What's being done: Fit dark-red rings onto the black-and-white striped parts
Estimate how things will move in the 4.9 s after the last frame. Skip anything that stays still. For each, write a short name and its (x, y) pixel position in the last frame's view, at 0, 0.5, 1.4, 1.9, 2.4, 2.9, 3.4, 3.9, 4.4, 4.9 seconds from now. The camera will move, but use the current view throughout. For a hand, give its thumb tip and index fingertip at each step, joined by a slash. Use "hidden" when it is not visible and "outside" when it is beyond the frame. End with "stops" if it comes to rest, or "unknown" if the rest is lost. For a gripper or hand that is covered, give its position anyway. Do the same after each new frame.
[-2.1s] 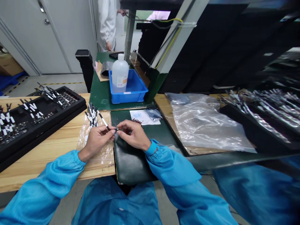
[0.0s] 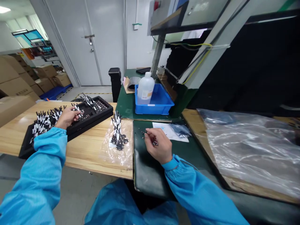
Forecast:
black-and-white striped part: hidden hidden (117, 134) (125, 112) (131, 127) stops
left hand: (83, 112)/(80, 110) (86, 116)/(83, 114) (121, 149)/(116, 150) (130, 123)/(126, 117) (137, 133)/(135, 133) (139, 134)/(136, 134) (137, 134)/(136, 135) (137, 135)/(136, 135) stops
right hand: (147, 135)/(145, 130) (146, 132)/(144, 133) (146, 129)/(144, 132) (146, 132)/(144, 125) (143, 135)/(142, 126) (142, 136)/(140, 127) stops

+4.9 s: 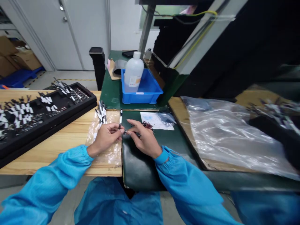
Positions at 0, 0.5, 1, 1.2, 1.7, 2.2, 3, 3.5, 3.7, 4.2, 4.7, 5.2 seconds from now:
black-and-white striped part: (121, 121) (124, 120) (122, 120) (122, 120) (120, 119) (120, 120) (120, 120) (117, 119) (118, 120) (116, 125) (114, 127) (111, 127)
left hand: (127, 130)/(125, 130) (124, 131)/(126, 131) (124, 130)/(125, 132) (125, 130)/(125, 131) (124, 128)/(124, 129) (125, 128)/(124, 130) (126, 128)/(124, 128) (125, 128)/(123, 126) (126, 129)/(125, 126) (127, 136)/(128, 133) stops
right hand: (131, 132)/(128, 121) (129, 131)/(128, 120) (129, 131)/(128, 121) (129, 130)/(127, 123) (128, 131)/(128, 133) (127, 131)/(128, 134) (128, 135)/(127, 128) (133, 131)/(133, 128) (131, 131)/(131, 128) (133, 129)/(136, 122) (134, 130)/(138, 119) (134, 130)/(134, 122)

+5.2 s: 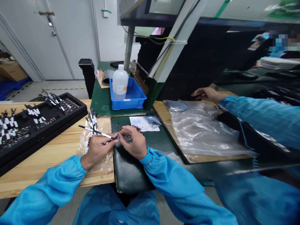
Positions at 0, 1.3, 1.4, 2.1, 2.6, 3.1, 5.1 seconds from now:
black-and-white striped part: (101, 133) (32, 115) hidden hidden hidden hidden hidden
left hand: (118, 141)/(119, 137) (41, 120)/(35, 116) (45, 119)/(39, 114) (96, 132)/(91, 137) (94, 131)/(87, 139) (96, 135)/(86, 140) (110, 134)/(106, 128)
right hand: (122, 134)/(122, 126) (125, 131)/(123, 130) (126, 131)/(123, 130) (132, 123)/(130, 123) (123, 134)/(124, 134) (125, 132)/(124, 134) (121, 131)/(119, 130)

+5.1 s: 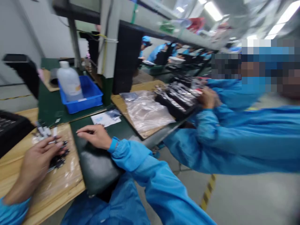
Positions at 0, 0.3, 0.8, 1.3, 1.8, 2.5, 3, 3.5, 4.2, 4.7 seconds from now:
black-and-white striped part: (55, 132) (55, 133) (59, 134) (61, 135) (62, 135) (61, 136) (56, 138) (60, 141) (57, 145) (53, 136)
left hand: (64, 143)/(62, 137) (63, 141)/(62, 136) (65, 141)/(66, 137) (68, 143)/(69, 138) (69, 143)/(70, 144) (68, 144)/(69, 148) (64, 140)/(66, 143) (69, 146)/(70, 142) (71, 148)/(73, 143) (61, 140)/(61, 134)
right hand: (78, 135)/(77, 134) (77, 135)/(77, 137) (75, 141)/(74, 143) (74, 143)/(74, 145) (74, 144)/(74, 147) (72, 145)/(72, 145) (76, 140)/(76, 132) (75, 141)/(74, 135) (76, 139)/(76, 129) (76, 138)/(72, 129)

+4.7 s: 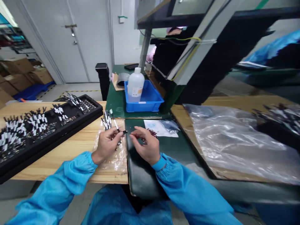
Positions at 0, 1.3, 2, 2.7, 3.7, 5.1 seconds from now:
black-and-white striped part: hidden hidden (109, 128) (111, 127) (108, 127) (120, 125)
left hand: (122, 132)/(122, 127) (104, 144)/(102, 147) (117, 136)/(116, 135) (116, 131)/(116, 128) (113, 132)/(114, 120) (119, 134)/(116, 127)
right hand: (133, 136)/(134, 127) (143, 129)/(140, 126) (137, 130)/(136, 131) (137, 132)/(135, 134) (131, 135)/(130, 137) (128, 135)/(129, 140)

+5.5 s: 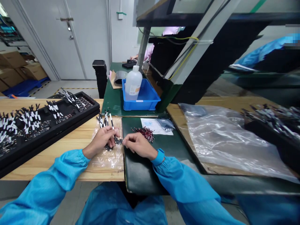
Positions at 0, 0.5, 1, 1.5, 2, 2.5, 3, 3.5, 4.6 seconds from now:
black-and-white striped part: (113, 127) (113, 145) (117, 127) (114, 126) (116, 126) (116, 126) (117, 127) (118, 128) (123, 127)
left hand: (119, 130)/(119, 132) (105, 118)/(104, 115) (124, 139)/(123, 138) (121, 134)/(119, 133) (122, 136)/(121, 136) (123, 135)/(120, 138) (123, 137)/(118, 141) (122, 139)/(119, 143) (121, 138)/(115, 144)
right hand: (123, 142)/(125, 147) (126, 152)/(128, 155) (124, 138)/(125, 143) (126, 135)/(126, 133) (126, 136)/(125, 138) (125, 137)/(124, 139) (125, 139)/(123, 140) (124, 141)/(123, 142) (123, 140)/(124, 143)

